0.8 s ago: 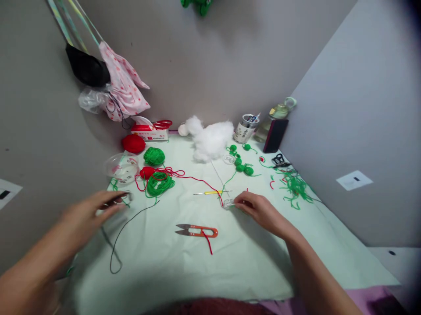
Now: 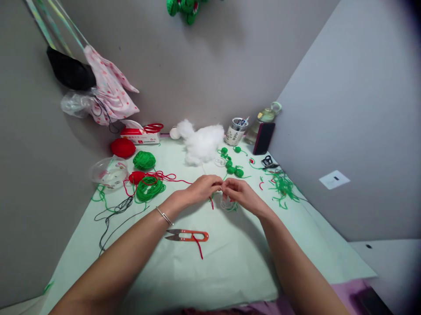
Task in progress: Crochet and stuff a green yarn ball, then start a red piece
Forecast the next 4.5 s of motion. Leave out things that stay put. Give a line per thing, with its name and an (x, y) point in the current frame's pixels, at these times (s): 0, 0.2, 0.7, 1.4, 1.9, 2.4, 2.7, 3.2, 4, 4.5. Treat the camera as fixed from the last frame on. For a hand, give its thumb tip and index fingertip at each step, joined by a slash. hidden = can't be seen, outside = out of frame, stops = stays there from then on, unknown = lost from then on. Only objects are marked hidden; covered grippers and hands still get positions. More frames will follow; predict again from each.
white yarn strand: (225, 201) (243, 203) (245, 201) (180, 173) (181, 182) (183, 191) (173, 187) (157, 181) (149, 181) (149, 181)
red yarn strand: (212, 203) (212, 203) (212, 203) (212, 203) (203, 196) hidden hidden (177, 149) (171, 163) (169, 166)
green yarn scrap: (234, 207) (257, 210) (260, 212) hidden hidden hidden hidden hidden hidden hidden
left hand: (219, 187)/(225, 186) (192, 157)/(197, 159) (242, 194)/(240, 193) (177, 162)/(177, 168) (187, 152)/(191, 152) (175, 168)/(179, 169) (193, 203)/(199, 183) (157, 178)/(160, 175) (187, 201)/(190, 202) (187, 200)/(191, 198)
right hand: (222, 187)/(223, 193) (246, 193)/(247, 201) (245, 193)/(244, 203) (263, 212)/(258, 209) (216, 204)/(218, 206) (202, 202)/(205, 209) (193, 202)/(195, 210) (226, 189)/(224, 199) (190, 198)/(189, 200) (188, 197)/(190, 200)

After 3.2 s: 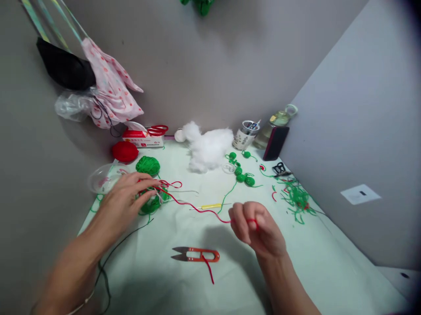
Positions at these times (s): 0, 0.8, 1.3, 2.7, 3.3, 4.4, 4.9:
yellow crochet hook: (210, 207) (210, 207) (210, 207) (230, 201) (229, 214) (228, 207) (227, 212)
red yarn strand: hidden (195, 207) (190, 209) (178, 209) (168, 211) (164, 226) (171, 233)
left hand: (163, 194)/(166, 190) (197, 221)/(201, 223) (197, 219)/(201, 218) (189, 211)/(184, 217) (193, 216)/(190, 222) (198, 225)/(199, 233) (202, 230)/(194, 239)
right hand: (249, 215)/(245, 226) (201, 219)/(199, 220) (199, 218)/(200, 220) (221, 202)/(218, 204) (211, 218)/(205, 216) (215, 211)/(209, 220) (212, 216)/(206, 221)

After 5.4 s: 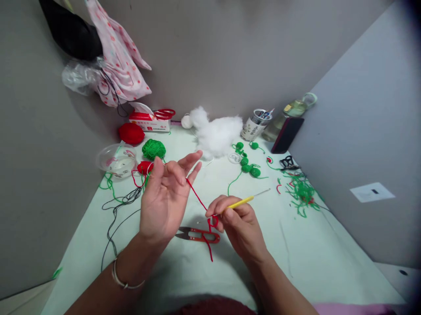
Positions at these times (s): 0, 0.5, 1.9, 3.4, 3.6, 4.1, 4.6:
yellow crochet hook: (240, 203) (252, 194) (253, 197) (250, 200) (248, 204) (244, 199) (247, 196)
red yarn strand: (212, 221) (222, 211) (217, 200) (218, 203) (217, 202) (213, 204) (219, 202)
left hand: (163, 154)/(184, 188) (166, 172)/(164, 173) (214, 196)/(220, 188) (221, 204)/(219, 187) (219, 199)/(216, 184) (218, 204)/(212, 184) (217, 206)/(215, 190)
right hand: (225, 208)/(217, 214) (236, 197)/(228, 202) (233, 195)/(225, 196) (228, 198)/(219, 196) (224, 201)/(216, 198) (223, 197)/(214, 197) (228, 194)/(221, 193)

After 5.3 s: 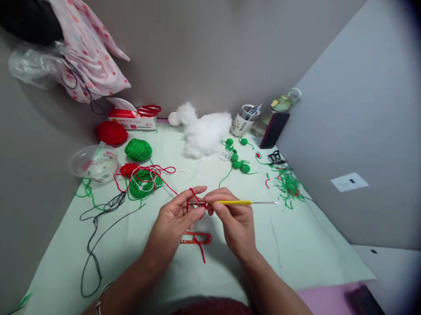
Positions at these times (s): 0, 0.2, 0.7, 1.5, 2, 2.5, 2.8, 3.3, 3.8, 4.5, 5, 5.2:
yellow crochet hook: (236, 203) (232, 202) (243, 194) (234, 191) (235, 202) (232, 211) (238, 196) (239, 196) (240, 195) (237, 204) (244, 200) (236, 204)
red yarn strand: (204, 207) (201, 206) (196, 203) (196, 205) (198, 207) (198, 206) (196, 207) (198, 207) (198, 208) (201, 207) (197, 202) (199, 204)
left hand: (207, 205)/(205, 188) (205, 204)/(198, 183) (200, 200)/(198, 183) (198, 203)/(197, 183) (205, 209)/(206, 189) (203, 203)/(201, 186) (199, 203)/(200, 187) (201, 206)/(200, 187) (201, 205)/(203, 190) (205, 208)/(205, 193) (200, 201)/(201, 191) (203, 204)/(201, 188)
right hand: (213, 202)/(205, 201) (210, 201)/(200, 200) (223, 195)/(215, 198) (223, 190)/(216, 194) (215, 202)/(205, 203) (206, 207)/(200, 203) (219, 195)/(210, 201) (218, 197)/(207, 203) (223, 196)/(211, 203) (214, 200)/(204, 204) (222, 198)/(211, 201) (212, 201)/(203, 202)

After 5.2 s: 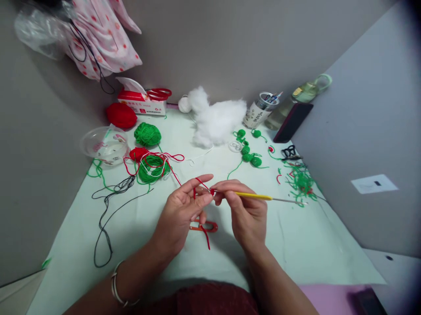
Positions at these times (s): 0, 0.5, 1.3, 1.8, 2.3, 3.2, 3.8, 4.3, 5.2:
yellow crochet hook: (253, 196) (265, 185) (265, 192) stops
red yarn strand: (212, 192) (202, 186) (209, 189) (209, 190) (209, 192) (209, 190) (208, 189) (213, 195) (210, 191)
left hand: (216, 193)/(213, 177) (206, 185)/(202, 171) (213, 189)/(211, 188) (212, 188)/(211, 188) (212, 189)/(210, 191) (211, 190)/(211, 190) (211, 189)/(211, 186) (222, 195)/(209, 173) (216, 191)/(209, 173)
right hand: (226, 190)/(216, 191) (248, 181)/(236, 187) (239, 187)/(228, 190) (238, 189)/(228, 191) (237, 189)/(226, 192) (239, 186)/(228, 190) (239, 186)/(228, 190) (234, 189)/(224, 192) (237, 185)/(226, 188)

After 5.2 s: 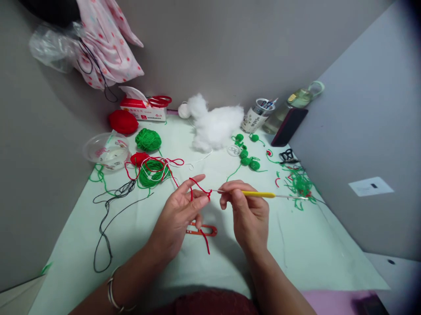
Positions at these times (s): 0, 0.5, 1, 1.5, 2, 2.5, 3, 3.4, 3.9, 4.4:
yellow crochet hook: (257, 194) (259, 197) (255, 199) (249, 203) (277, 188) (263, 201) (258, 198) (255, 197) (232, 231) (258, 192)
red yarn strand: (208, 194) (206, 194) (208, 196) (211, 202) (277, 240) (218, 215) (214, 195) (211, 196) (204, 198) (212, 197)
left hand: (213, 194)/(207, 177) (210, 195)/(209, 193) (212, 196)/(210, 195) (217, 200)/(207, 191) (157, 174)/(158, 167) (174, 157)/(208, 169) (217, 195)/(221, 184) (217, 197)/(212, 172) (215, 195)/(201, 167) (211, 192)/(210, 176)
right hand: (233, 189)/(223, 191) (234, 192)/(224, 195) (231, 193)/(220, 197) (224, 197)/(214, 198) (283, 202)/(275, 220) (241, 202)/(229, 204) (235, 191)/(225, 192) (231, 193)/(221, 194) (213, 202)/(205, 194) (238, 189)/(225, 194)

